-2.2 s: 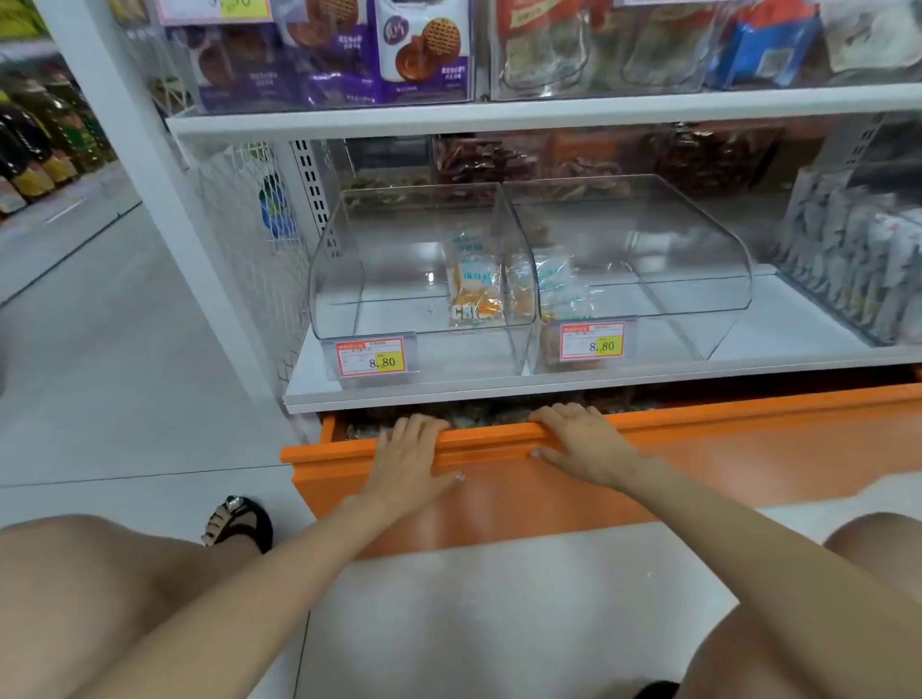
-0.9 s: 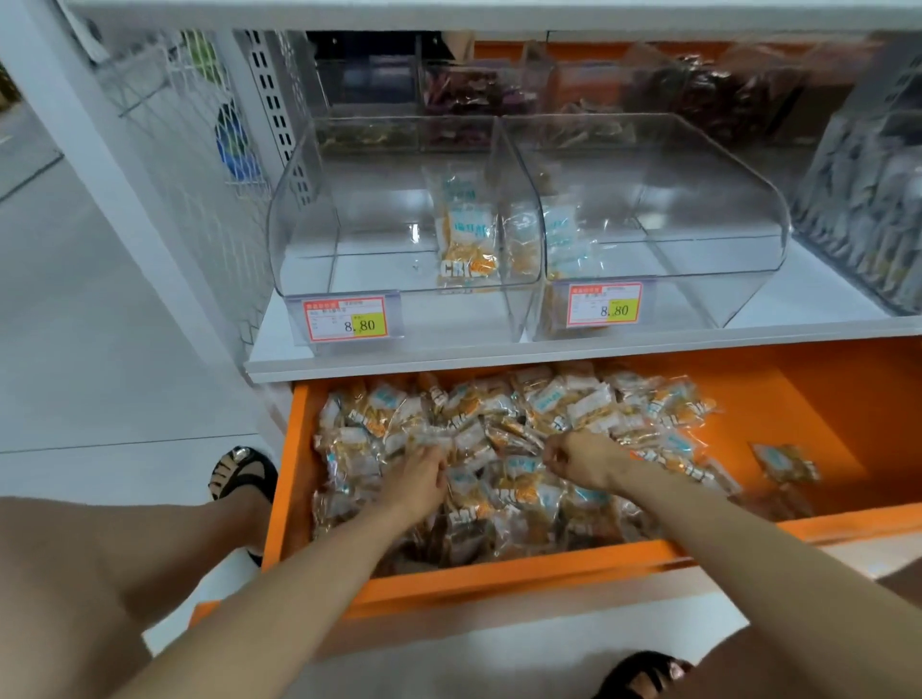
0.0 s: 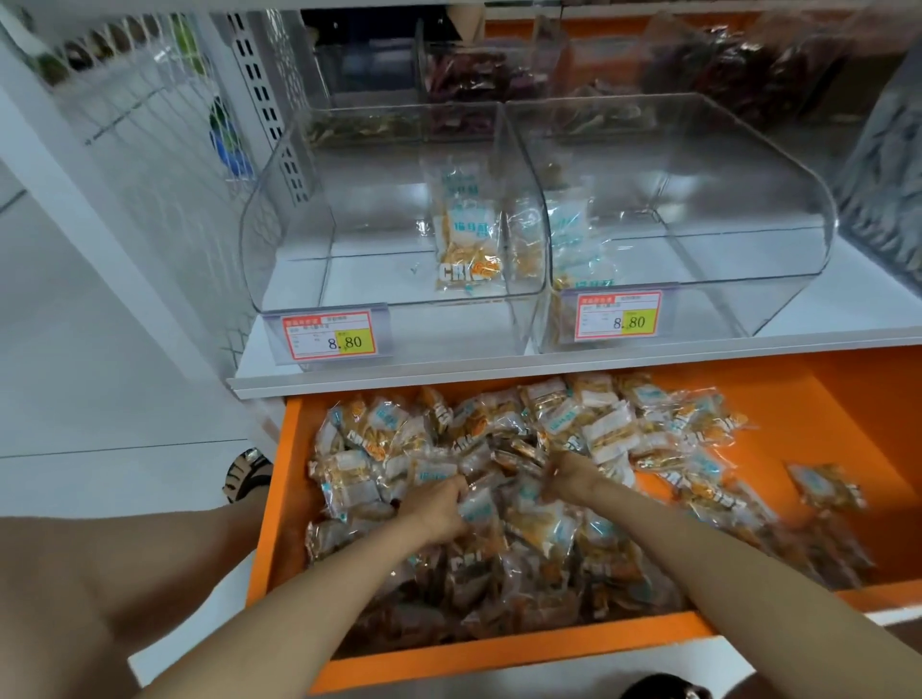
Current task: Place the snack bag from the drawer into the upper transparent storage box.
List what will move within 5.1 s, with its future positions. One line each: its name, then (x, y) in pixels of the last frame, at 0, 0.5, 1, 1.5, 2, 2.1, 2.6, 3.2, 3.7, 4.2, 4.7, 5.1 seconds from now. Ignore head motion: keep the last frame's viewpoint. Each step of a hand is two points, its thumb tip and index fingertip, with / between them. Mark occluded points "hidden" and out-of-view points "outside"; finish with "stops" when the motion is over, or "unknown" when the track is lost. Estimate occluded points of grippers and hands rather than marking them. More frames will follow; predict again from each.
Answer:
clear snack bag with teal label: (480, 522) (450, 332) (474, 255) (469, 242) stops
clear snack bag with teal label: (537, 515) (568, 426) (580, 194) (473, 270) (467, 282) (464, 280) (449, 299) stops
clear snack bag with teal label: hidden hidden hidden hidden hidden hidden hidden hidden (450, 517) (459, 520) (438, 432) (388, 248)
clear snack bag with teal label: hidden hidden hidden hidden hidden hidden hidden hidden (515, 521) (526, 519) (555, 437) (580, 172)
left hand: (477, 523)/(466, 502) (421, 332)/(417, 299) (462, 252)/(451, 227) (359, 229)/(349, 219) (365, 237)/(369, 227) (370, 262)/(375, 252) (400, 540)/(436, 458) (432, 515)/(440, 476) (427, 483)/(437, 473) (461, 486)/(462, 483) (454, 372)/(438, 347) (372, 195)/(370, 176)
right hand: (543, 496)/(545, 484) (557, 383)/(554, 378) (618, 153)/(628, 138) (467, 226)/(463, 222) (473, 276)/(458, 223) (470, 280)/(457, 218) (507, 506)/(488, 469) (512, 516)/(493, 511) (525, 478)/(501, 465) (521, 490)/(518, 478) (581, 377)/(577, 391) (619, 155)/(638, 153)

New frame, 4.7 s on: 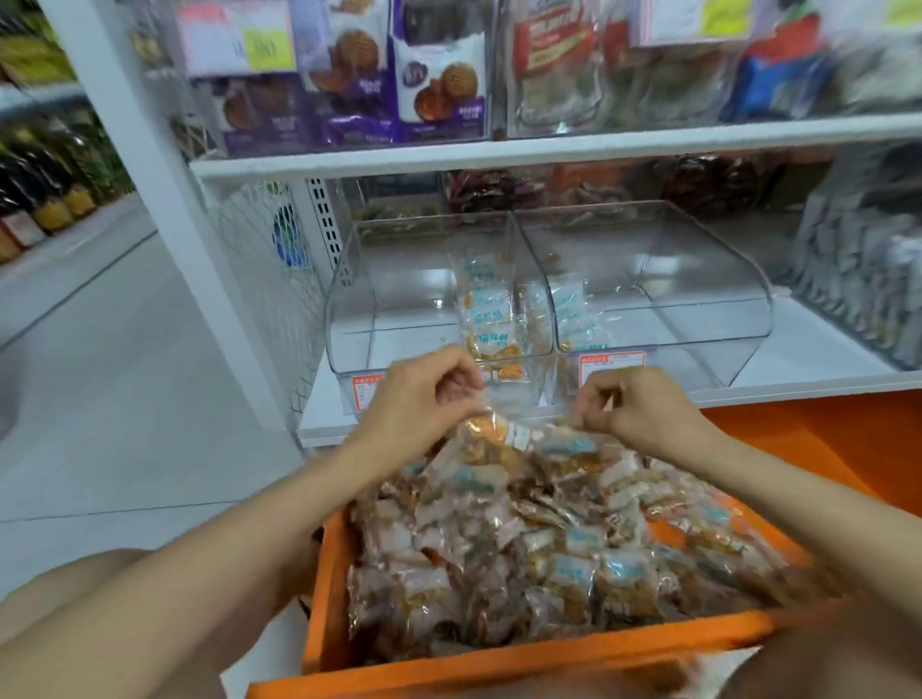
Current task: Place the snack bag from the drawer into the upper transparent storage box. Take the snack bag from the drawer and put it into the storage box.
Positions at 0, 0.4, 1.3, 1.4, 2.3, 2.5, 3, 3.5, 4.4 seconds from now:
clear snack bag with teal label: (483, 453) (435, 323) (401, 312) (403, 313) (442, 320) (487, 332) (507, 334) (487, 360) (503, 374)
clear snack bag with teal label: (568, 458) (570, 285) (458, 299) (459, 302) (369, 301) (369, 301) (369, 301) (397, 323) (415, 309)
left hand: (491, 411)/(482, 391) (422, 286)/(423, 274) (376, 279)/(378, 278) (380, 278)/(378, 277) (416, 283)/(410, 280) (464, 290)/(455, 287) (477, 371)/(466, 368) (422, 334)/(431, 337) (414, 336)/(399, 304)
right hand: (585, 418)/(583, 427) (597, 262)/(609, 262) (502, 323)/(498, 329) (506, 331)/(505, 333) (500, 287)/(474, 265) (489, 325)/(474, 297) (510, 327)/(497, 303) (502, 353)/(484, 332) (446, 306)/(442, 276)

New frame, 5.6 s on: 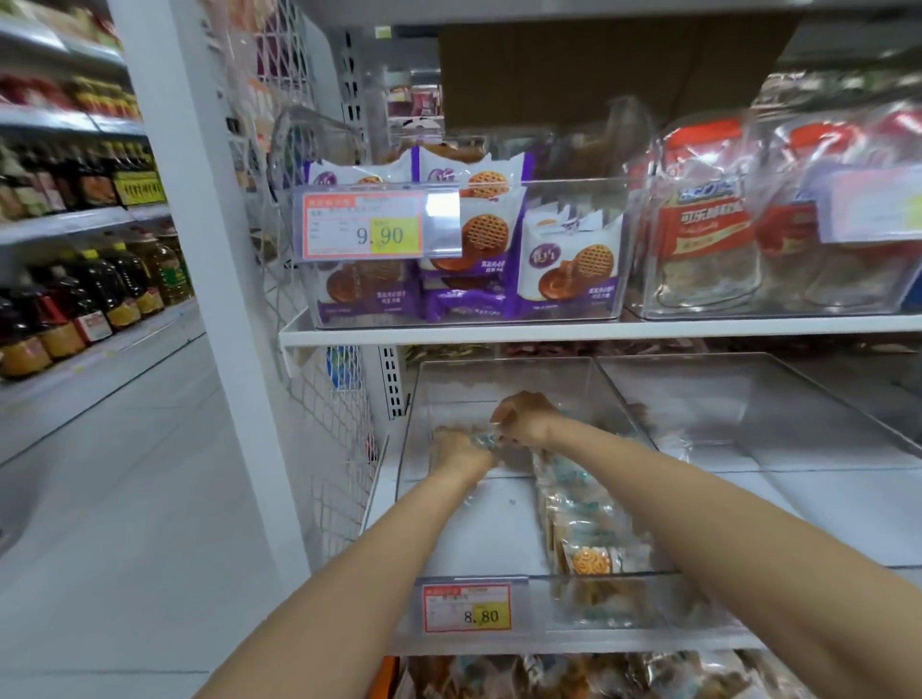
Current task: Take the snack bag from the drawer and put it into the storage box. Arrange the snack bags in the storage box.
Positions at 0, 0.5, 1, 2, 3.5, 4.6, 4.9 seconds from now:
clear snack bag with teal label: (483, 444) (502, 438) stops
clear snack bag with teal label: hidden hidden hidden hidden outside (569, 604) (500, 480)
clear snack bag with teal label: hidden hidden hidden hidden hidden (688, 661) (596, 500)
clear snack bag with teal label: hidden hidden hidden hidden hidden (718, 620) (625, 475)
left hand: (507, 453)/(476, 442) (509, 432)/(480, 433) (508, 404)/(471, 419) outside outside (560, 544)/(563, 549) (478, 462)/(484, 471)
right hand: (503, 430)/(493, 421) (595, 452)/(577, 445) (586, 481)/(562, 472) outside outside (749, 589)/(758, 588) (657, 456)/(667, 459)

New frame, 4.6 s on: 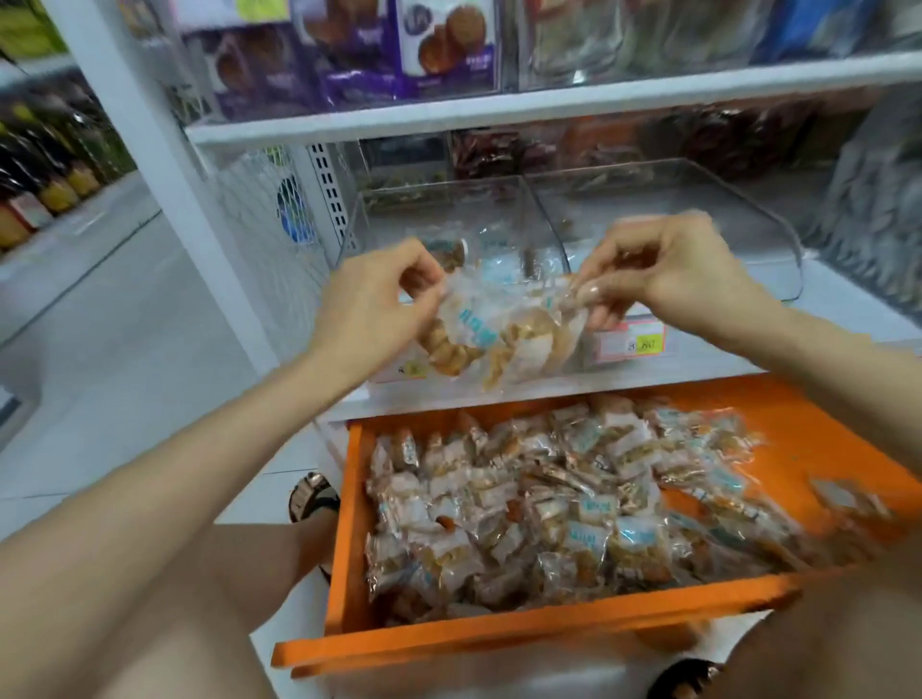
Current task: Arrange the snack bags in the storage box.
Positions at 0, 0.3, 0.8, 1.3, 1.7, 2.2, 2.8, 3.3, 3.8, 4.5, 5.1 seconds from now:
clear snack bag with teal label: (458, 331) (424, 275) (426, 329) (426, 329) (426, 329) (426, 329) (426, 329) (426, 329) (426, 329) (435, 331) (434, 304)
clear snack bag with teal label: (526, 342) (476, 253) (424, 241) (419, 258) (420, 238) (413, 252) (390, 325) (422, 324) (435, 254) hidden hidden
clear snack bag with teal label: (555, 320) (505, 239) (455, 227) (513, 221) (499, 247) (495, 287) (514, 296) (514, 297) (530, 224) (441, 266) (439, 262)
left hand: (444, 283)/(443, 283) (403, 260)/(405, 263) (405, 229)/(397, 214) (405, 233)/(400, 229) (382, 217)/(381, 212) (410, 270)/(410, 257) (395, 263)/(399, 268) (406, 337)/(407, 316) (428, 257)/(422, 223) (427, 341)/(408, 323) (420, 304)/(404, 289)
right hand: (579, 297)/(580, 292) (531, 220)/(531, 213) (464, 221)/(464, 218) (538, 196)/(535, 194) (525, 201)/(527, 204) (501, 251)/(502, 261) (479, 291)/(479, 262) (505, 285)/(486, 266) (528, 228)/(519, 180) (443, 263)/(438, 234) (450, 244)/(437, 232)

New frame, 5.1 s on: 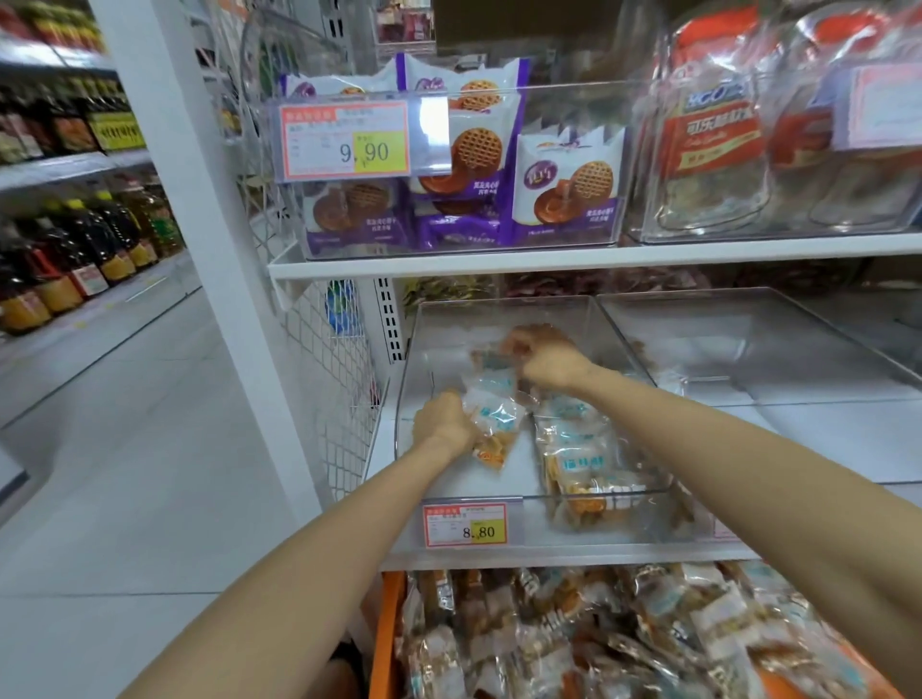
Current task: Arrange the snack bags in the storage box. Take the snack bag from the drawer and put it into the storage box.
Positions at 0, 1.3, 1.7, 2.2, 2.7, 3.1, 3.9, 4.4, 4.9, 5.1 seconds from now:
clear snack bag with teal label: (493, 428) (510, 427) (521, 446) stops
clear snack bag with teal label: hidden hidden hidden hidden (548, 629) (552, 673) (577, 677) (553, 378) (577, 415) (594, 406)
clear snack bag with teal label: hidden hidden hidden hidden hidden hidden (631, 654) (677, 649) (666, 640) (654, 626)
clear snack bag with teal label: hidden hidden hidden hidden hidden hidden (643, 688) (705, 675) (708, 678) (704, 665)
left hand: (480, 431)/(461, 410) (511, 452)/(495, 394) (532, 652)/(542, 613) (507, 630)/(495, 570) (543, 649)/(536, 618) (542, 683)/(531, 657) (570, 656)/(572, 645) (530, 370)/(534, 380) (546, 418)/(543, 405) (568, 416)/(568, 396)
right hand: (517, 365)/(502, 351) (539, 412)/(530, 380) (593, 675)/(560, 627) (567, 595)/(580, 604) (606, 636)/(582, 635) (612, 669)/(638, 695) (656, 655)/(632, 625) (720, 600)/(692, 591) (699, 608)/(696, 593) (693, 598)/(690, 589)

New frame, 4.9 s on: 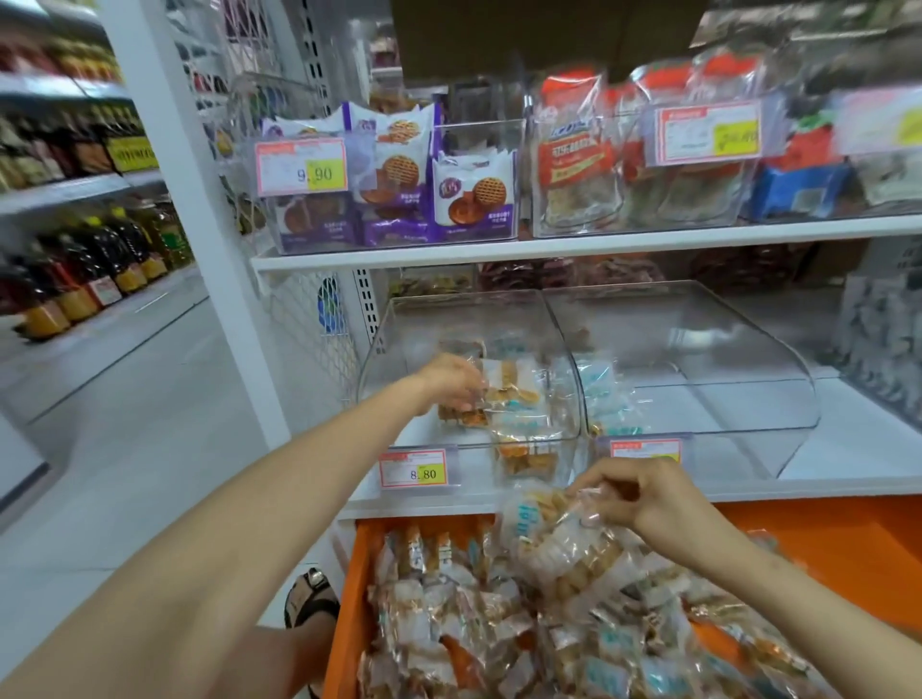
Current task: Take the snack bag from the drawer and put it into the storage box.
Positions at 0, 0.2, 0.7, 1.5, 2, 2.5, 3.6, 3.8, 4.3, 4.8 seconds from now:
clear snack bag with teal label: (536, 526) (526, 515) (537, 470) (511, 357) (504, 353) (504, 353) (495, 351) (491, 350) (515, 344) (507, 343)
clear snack bag with teal label: (576, 562) (572, 551) (579, 515) (615, 493) (581, 477) (493, 387) (462, 404) stops
left hand: (485, 388)/(485, 378) (504, 385)/(507, 371) (531, 458)/(534, 434) (499, 348)/(479, 340) (552, 464)/(550, 447) (456, 360)/(472, 348) (447, 387)/(438, 380) (464, 413)/(429, 379) (466, 417)/(421, 359) (442, 382)/(425, 348)
right hand: (578, 516)/(570, 501) (573, 508)/(562, 495) (581, 469)/(571, 439) (615, 446)/(606, 410) (597, 427)/(599, 396) (495, 387)/(493, 404) (505, 386)/(496, 363) (509, 346)/(503, 332) (524, 339)/(531, 326) (522, 362)/(520, 329)

